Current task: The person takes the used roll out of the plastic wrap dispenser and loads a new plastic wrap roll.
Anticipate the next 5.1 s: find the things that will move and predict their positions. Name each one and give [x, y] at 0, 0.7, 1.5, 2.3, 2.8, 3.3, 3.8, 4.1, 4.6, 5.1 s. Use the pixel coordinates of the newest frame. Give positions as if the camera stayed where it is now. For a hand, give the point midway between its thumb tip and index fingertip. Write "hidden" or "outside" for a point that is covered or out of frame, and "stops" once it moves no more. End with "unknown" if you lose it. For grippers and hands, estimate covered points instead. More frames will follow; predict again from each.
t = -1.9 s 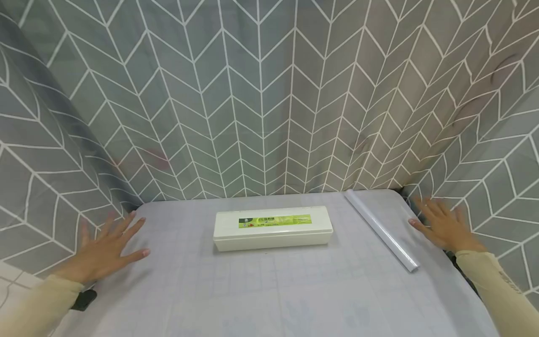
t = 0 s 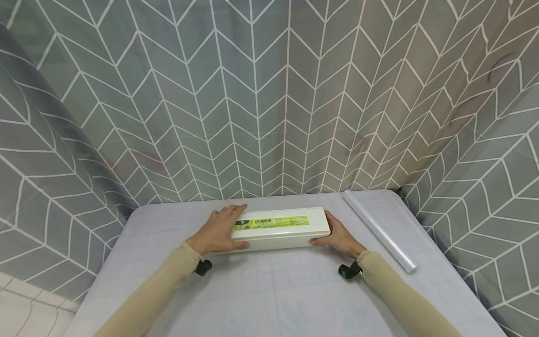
white dispenser lid with green label: [269, 223] [270, 223] [270, 223] [270, 224] [267, 219] [246, 217] [218, 212] [201, 209] [171, 214] [154, 234]
left hand: [245, 226] [247, 230] [247, 229] [247, 230] [244, 227] [223, 225] [194, 223] [176, 223] [145, 231] [126, 256]

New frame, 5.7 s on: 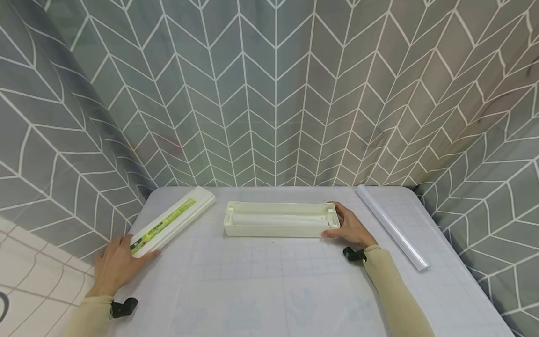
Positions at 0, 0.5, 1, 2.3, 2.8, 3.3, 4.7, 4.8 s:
left hand: [138, 246] [139, 251] [141, 254] [155, 240] [214, 224] [233, 216] [237, 220] [237, 221]
right hand: [322, 221] [323, 221] [323, 221] [323, 221] [323, 220] [323, 220] [297, 212] [294, 216]

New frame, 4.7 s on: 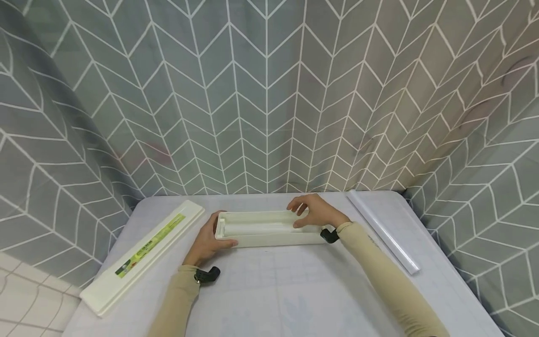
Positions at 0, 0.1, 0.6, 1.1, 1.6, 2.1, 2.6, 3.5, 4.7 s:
used white roll: [273, 228] [273, 228] [273, 228] [273, 228] [271, 229] [271, 228] [278, 207] [273, 199] [269, 202]
right hand: [290, 219] [287, 222] [280, 229] [277, 230] [276, 231] [279, 232] [284, 211] [280, 198] [273, 204]

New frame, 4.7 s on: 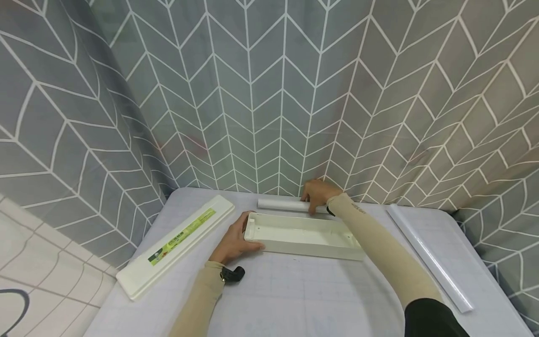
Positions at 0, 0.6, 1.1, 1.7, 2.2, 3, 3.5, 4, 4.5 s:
new shiny plastic wrap roll: [427, 255] [427, 255] [427, 255] [427, 255] [427, 255] [431, 256] [431, 255] [427, 249] [411, 237]
right hand: [305, 209] [304, 210] [322, 205] [382, 217] [413, 236] [431, 259] [433, 257] [428, 253] [408, 237]

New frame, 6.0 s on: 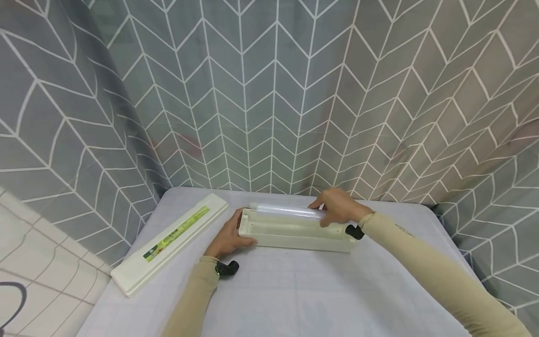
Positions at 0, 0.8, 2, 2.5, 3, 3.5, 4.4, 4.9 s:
new shiny plastic wrap roll: [305, 214] [296, 224] [294, 228] stops
left hand: [251, 227] [252, 227] [252, 227] [252, 227] [252, 227] [251, 227] [240, 214] [205, 206]
right hand: [316, 217] [301, 226] [304, 232] [306, 230] [301, 233] [300, 231] [345, 227] [348, 233]

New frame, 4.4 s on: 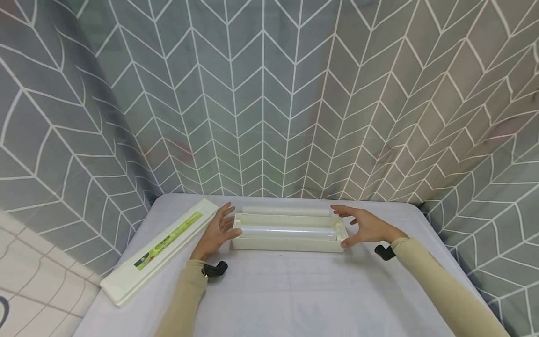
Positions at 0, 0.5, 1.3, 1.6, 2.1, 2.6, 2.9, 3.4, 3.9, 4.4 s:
white dispenser lid with green label: [168, 241] [168, 241] [168, 240] [168, 240] [168, 240] [168, 241] [166, 243] [167, 237] [196, 221] [236, 214]
left hand: [232, 218] [197, 210] [179, 236] [175, 236] [174, 237] [174, 238] [172, 239] [174, 233] [206, 217] [245, 213]

